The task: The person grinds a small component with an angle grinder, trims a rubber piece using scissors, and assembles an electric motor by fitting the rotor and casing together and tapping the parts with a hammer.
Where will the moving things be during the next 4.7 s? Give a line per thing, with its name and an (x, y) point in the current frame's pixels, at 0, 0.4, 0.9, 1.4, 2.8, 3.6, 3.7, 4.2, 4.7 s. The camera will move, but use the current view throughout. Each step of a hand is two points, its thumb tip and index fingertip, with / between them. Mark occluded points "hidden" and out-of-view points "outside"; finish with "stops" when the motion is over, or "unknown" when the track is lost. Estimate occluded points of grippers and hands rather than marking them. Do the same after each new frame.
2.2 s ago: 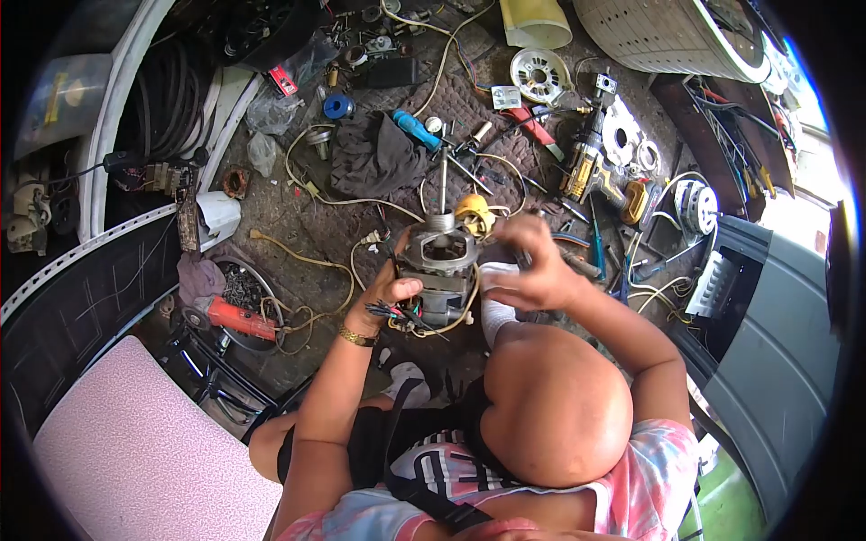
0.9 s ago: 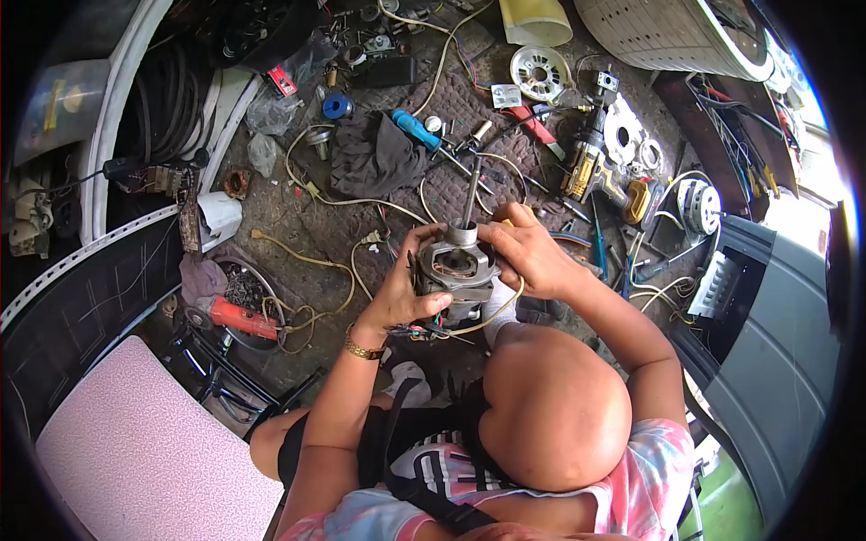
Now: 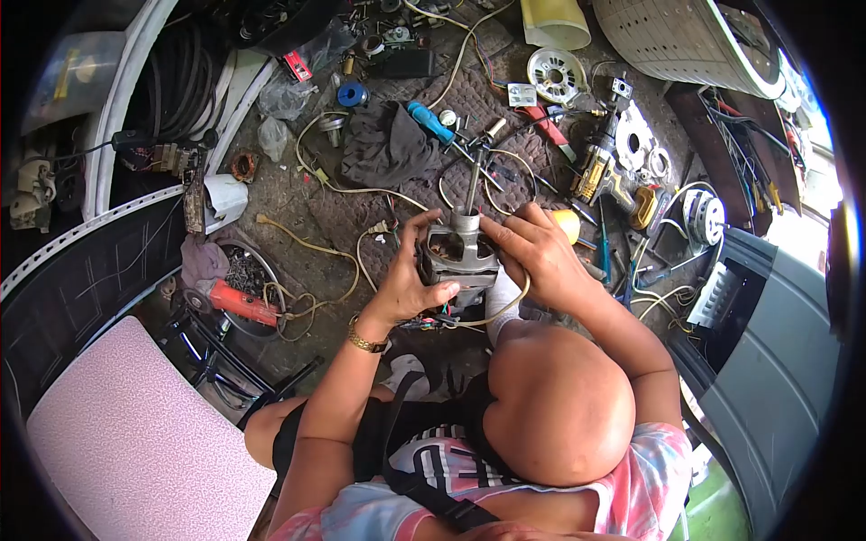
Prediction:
electric fan motor with shaft and yellow mount: (459, 261) (463, 260) (465, 261) (463, 256) (452, 229) (394, 246) (388, 248) (407, 245) (409, 245)
steel claw hammer: (593, 270) (593, 270) (593, 270) (593, 270) (593, 270) (593, 270) (559, 248) (572, 219) (519, 192)
left hand: (459, 285)/(435, 209) (464, 286)/(448, 216) (455, 266)/(464, 230) (454, 250)/(470, 236) (418, 208)/(435, 165) (366, 231)/(386, 199) (356, 234)/(379, 201) (380, 214)/(406, 187) (391, 210)/(420, 192)
right hand: (511, 256)/(486, 219) (515, 260)/(490, 221) (500, 282)/(494, 223) (478, 303)/(488, 219) (455, 280)/(484, 207) (539, 262)/(552, 233) (560, 251)/(567, 227) (566, 238)/(559, 231) (518, 212)/(507, 196)

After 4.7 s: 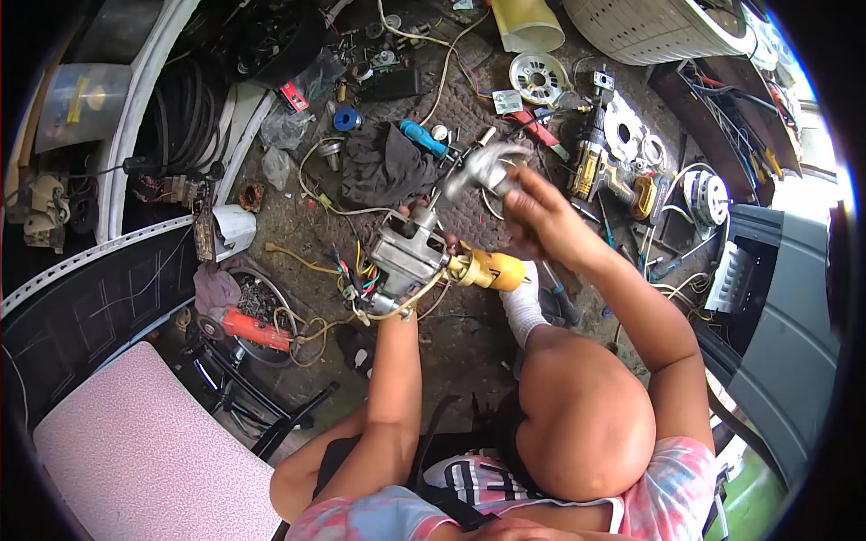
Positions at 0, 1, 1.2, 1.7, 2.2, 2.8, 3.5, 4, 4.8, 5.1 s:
electric fan motor with shaft and yellow mount: (407, 253) (409, 240) (416, 229) (387, 253) (451, 246) (470, 218) (462, 223) (480, 216) (417, 233) (432, 244)
steel claw hammer: (492, 172) (512, 211) (491, 209) (555, 185) (568, 193) (568, 193) (568, 193) (568, 193) (568, 193) (549, 184)
left hand: (387, 220)/(413, 200) (390, 225)/(405, 194) (390, 217)/(407, 182) (361, 232)/(375, 204) (435, 224)/(452, 197) (417, 205)/(430, 178) (437, 241)/(435, 186) (447, 237)/(394, 143) (393, 245)/(399, 208) (424, 265)/(400, 212)
right hand: (505, 203)/(494, 190) (471, 260)/(488, 233) (456, 251)/(479, 230) (534, 219)/(543, 207) (517, 247)/(469, 202) (508, 241)/(481, 191) (493, 254)/(487, 190) (495, 267)/(497, 174) (526, 224)/(531, 182) (556, 206)/(560, 182)

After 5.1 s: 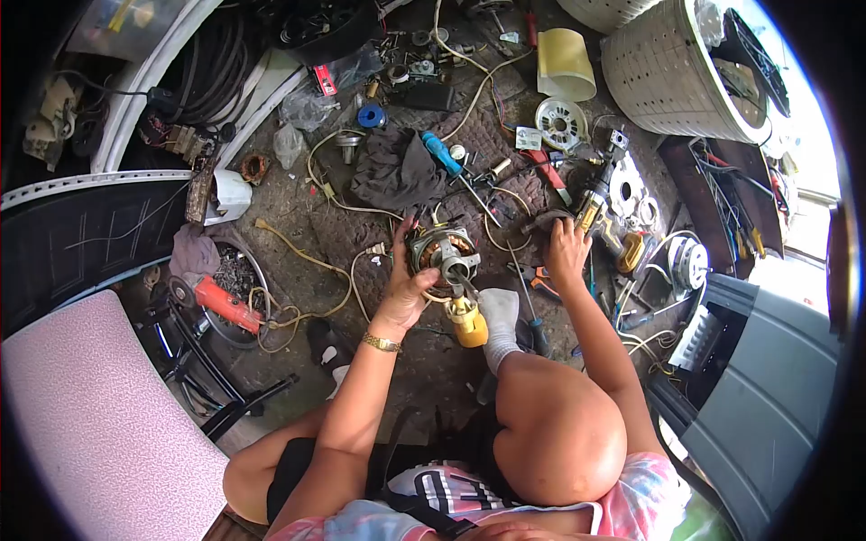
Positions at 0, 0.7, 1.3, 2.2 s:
steel claw hammer: (551, 223) (487, 224) (522, 241) (489, 307)
left hand: (434, 274)/(414, 218) (443, 269)/(425, 227) (410, 262)/(408, 229) (404, 248)/(394, 238)
right hand: (551, 245)/(560, 223) (497, 250)/(492, 228) (518, 261)/(513, 249) (489, 308)/(478, 286)

